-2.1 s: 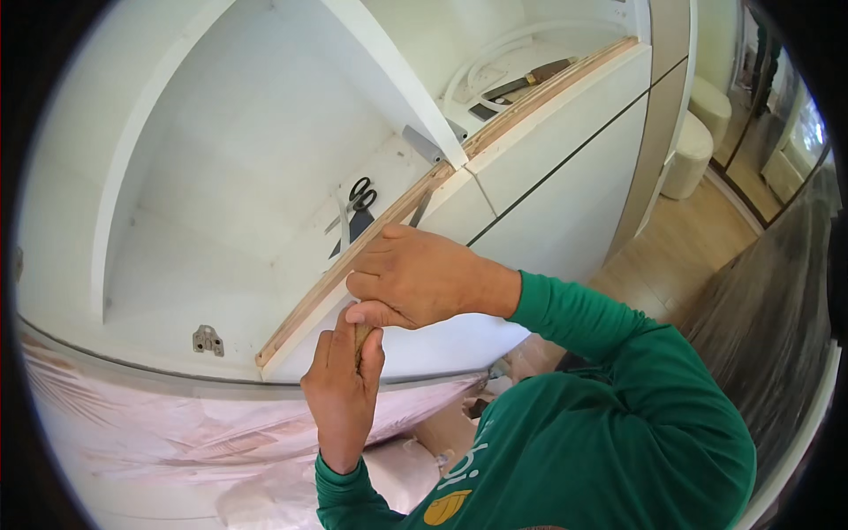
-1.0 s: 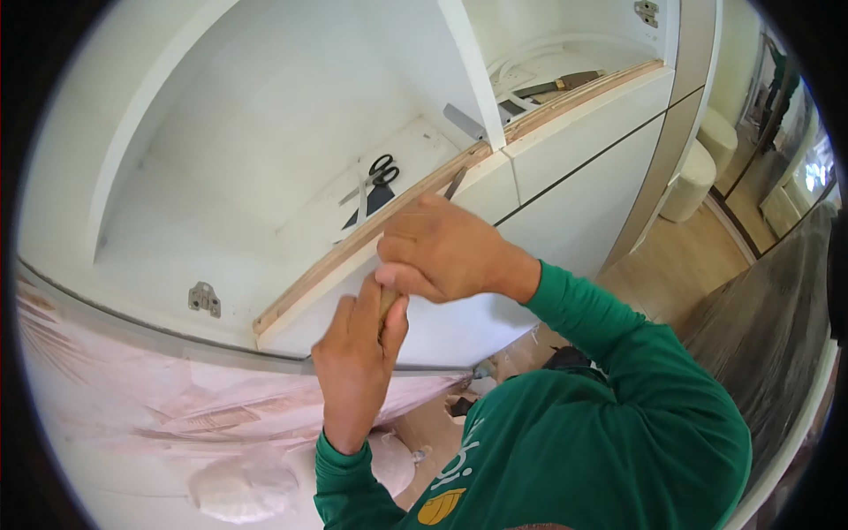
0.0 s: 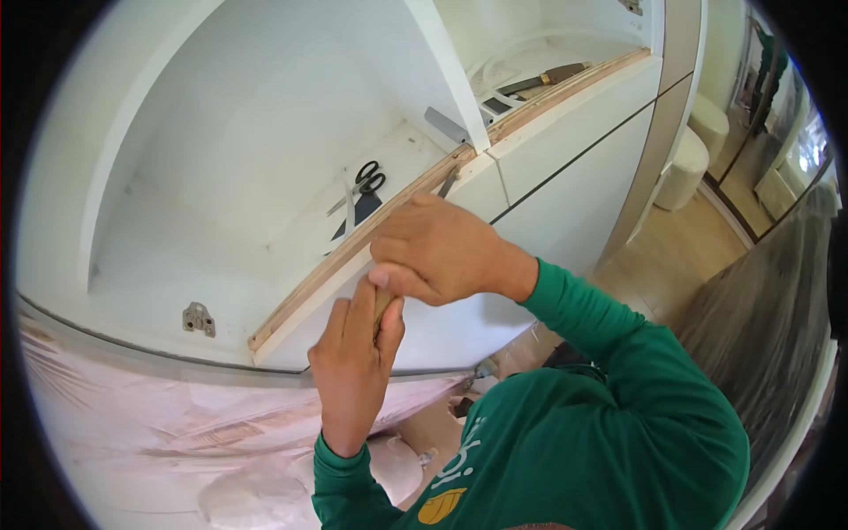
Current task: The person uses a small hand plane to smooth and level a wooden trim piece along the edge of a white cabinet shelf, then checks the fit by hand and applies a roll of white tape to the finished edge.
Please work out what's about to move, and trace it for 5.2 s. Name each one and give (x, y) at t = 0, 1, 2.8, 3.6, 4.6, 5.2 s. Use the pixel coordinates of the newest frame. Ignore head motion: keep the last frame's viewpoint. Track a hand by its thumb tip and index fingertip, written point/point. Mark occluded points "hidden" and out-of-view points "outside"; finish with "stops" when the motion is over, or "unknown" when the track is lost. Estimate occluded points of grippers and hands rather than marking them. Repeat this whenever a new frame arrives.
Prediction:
wooden-handled chisel: (424, 229) (416, 244) (412, 242) (516, 299) (574, 171) (553, 130)
left hand: (394, 306)/(372, 274) (421, 331)/(361, 279) (406, 277)/(390, 254) (522, 373)/(483, 337) (515, 176)/(533, 161) (520, 157)/(435, 215)
right hand: (372, 283)/(393, 268) (381, 272)/(393, 264) (306, 426)/(278, 387) (514, 259)/(502, 263) (621, 181)/(583, 149) (596, 132)/(556, 121)

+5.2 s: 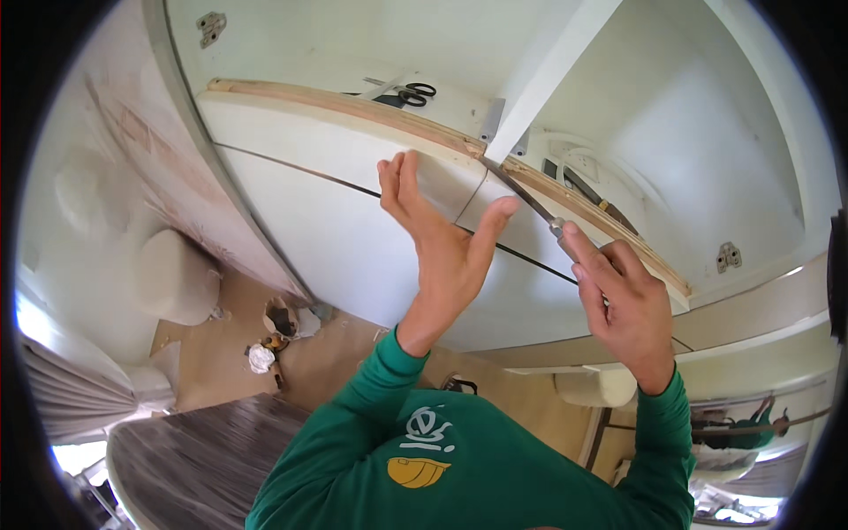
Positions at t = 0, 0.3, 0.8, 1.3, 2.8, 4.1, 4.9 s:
wooden-handled chisel: (558, 227) (552, 221) (549, 224) (548, 224) (542, 226) (539, 225) (529, 217)
right hand: (582, 272)/(567, 223) (576, 270)/(560, 216) (575, 276)/(562, 223) (573, 276)/(556, 222) (565, 279)/(552, 225) (567, 275)/(551, 222) (554, 273)/(542, 218)

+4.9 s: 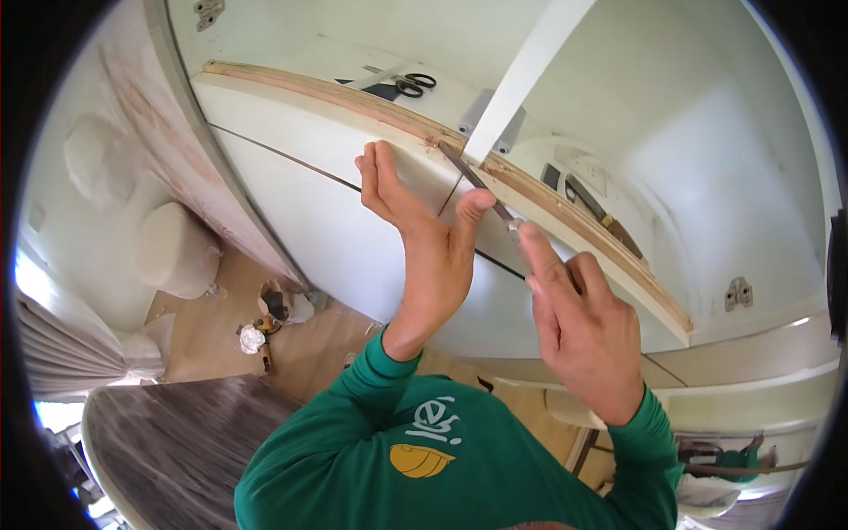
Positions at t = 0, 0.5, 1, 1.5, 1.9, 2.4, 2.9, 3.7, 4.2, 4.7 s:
wooden-handled chisel: (514, 227) (508, 227) (513, 229) (520, 236) (502, 219) (515, 230) (483, 206) (590, 248) (528, 256) (517, 257)
left hand: (495, 198)/(376, 150) (489, 195)/(376, 151) (492, 199)/(378, 154) (484, 197)/(379, 151) (476, 193)/(375, 152) (490, 197)/(377, 152) (441, 175)/(356, 143) (413, 130)/(412, 112) (457, 205)/(408, 104) (495, 221)/(418, 94)
right hand: (538, 293)/(528, 229) (541, 290)/(527, 225) (542, 290)/(524, 225) (536, 290)/(521, 224) (532, 290)/(524, 225) (528, 286)/(522, 226) (519, 269)/(506, 208) (586, 298)/(611, 249) (539, 309)/(544, 254) (527, 323)/(530, 256)

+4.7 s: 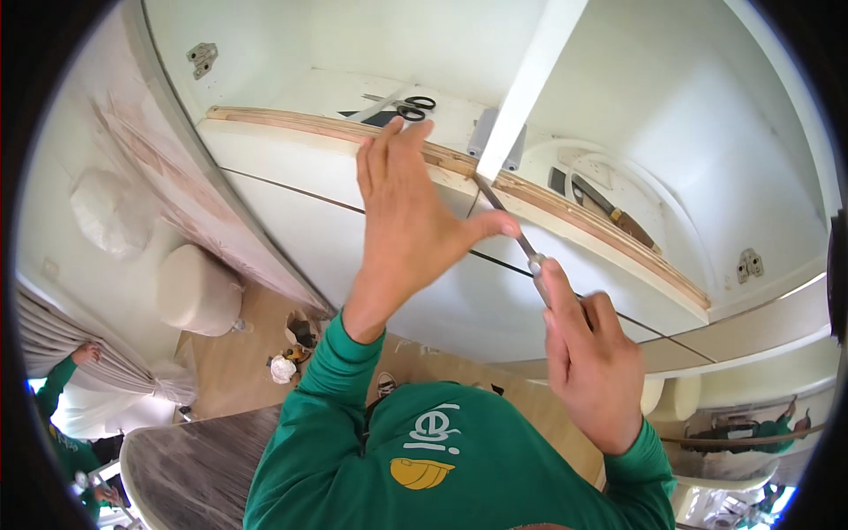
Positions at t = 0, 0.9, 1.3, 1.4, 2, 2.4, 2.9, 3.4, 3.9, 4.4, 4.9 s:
wooden-handled chisel: (537, 262) (538, 245) (549, 251) (542, 247) (546, 250) (543, 245) (546, 246) (539, 242) (516, 228) (607, 240) (671, 228)
left hand: (512, 230)/(425, 120) (500, 210)/(410, 121) (504, 213)/(412, 122) (504, 213)/(411, 120) (503, 212)/(412, 120) (498, 207)/(411, 119) (491, 198)/(408, 121) (491, 193)/(413, 121) (476, 187)/(407, 124) (450, 202)/(388, 151) (535, 304)/(516, 236)
right hand: (553, 322)/(548, 260) (565, 298)/(555, 243) (569, 299)/(557, 248) (564, 297)/(553, 244) (561, 296)/(552, 243) (563, 291)/(552, 238) (560, 286)/(547, 231) (559, 287)/(547, 235) (543, 278)/(533, 229) (621, 287)/(629, 234) (668, 272)/(675, 229)

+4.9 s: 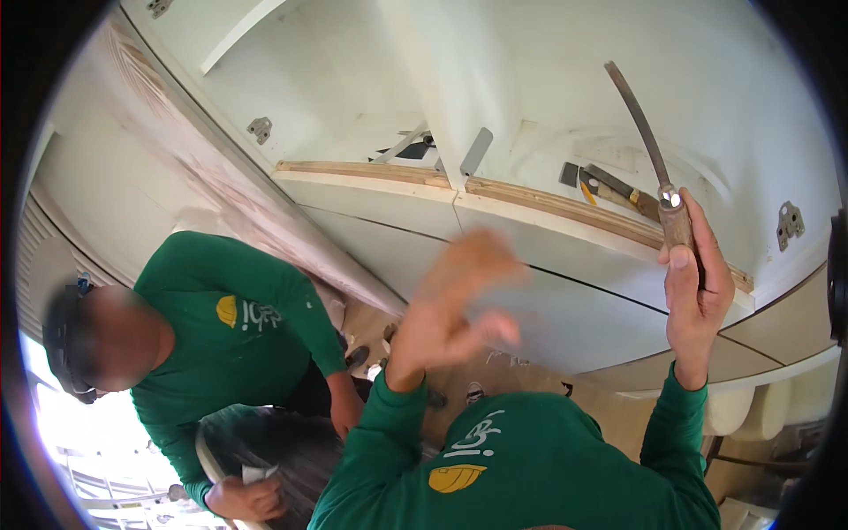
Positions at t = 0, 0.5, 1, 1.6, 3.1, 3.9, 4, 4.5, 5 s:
wooden-handled chisel: (669, 196) (677, 178) (679, 202) (709, 213) (470, 251) (321, 182) (323, 186) (324, 181) (333, 177)
left hand: (506, 292)/(487, 232) (406, 219)/(402, 198) (402, 198)/(396, 177) (427, 215)/(417, 177) (278, 185)/(274, 179) (333, 195)/(311, 170) (336, 199)/(314, 173) (337, 205)/(315, 175) (346, 201)/(323, 175)
right hand: (672, 249)/(678, 197) (686, 232)/(696, 175) (688, 262)/(698, 196) (716, 250)/(715, 213) (490, 267)/(474, 219) (331, 198)/(311, 173) (328, 205)/(312, 176) (332, 202)/(312, 170) (341, 197)/(317, 171)

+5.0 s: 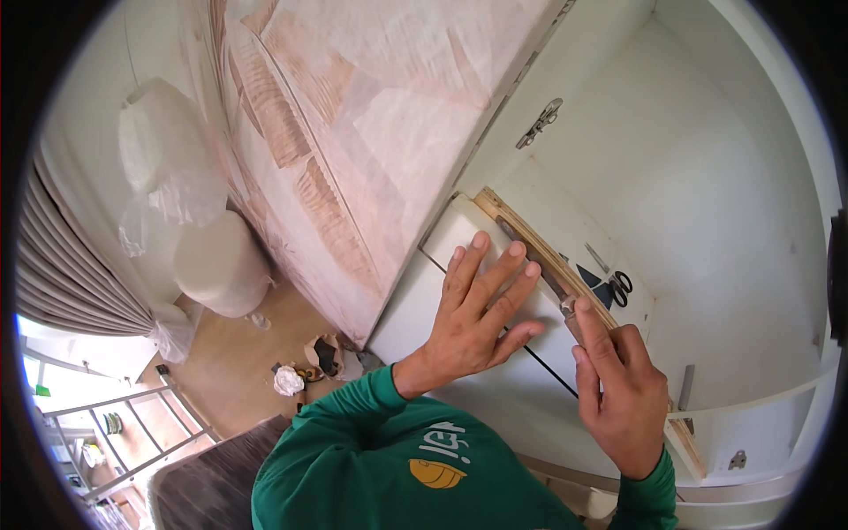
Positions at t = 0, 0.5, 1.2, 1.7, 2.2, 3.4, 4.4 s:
wooden-handled chisel: (568, 305) (561, 303) (547, 288) (547, 295) (544, 295) (545, 301) (548, 289)
left hand: (538, 328)/(529, 266) (535, 327)/(521, 262) (524, 318)/(517, 254) (521, 321)/(516, 257) (516, 320)/(518, 259) (511, 320)/(516, 260) (505, 311)/(510, 256)
right hand: (580, 356)/(581, 301) (572, 354)/(574, 298) (561, 344)/(564, 285) (560, 349)/(563, 288) (559, 349)/(564, 291) (552, 354)/(558, 291) (563, 344)/(565, 283)

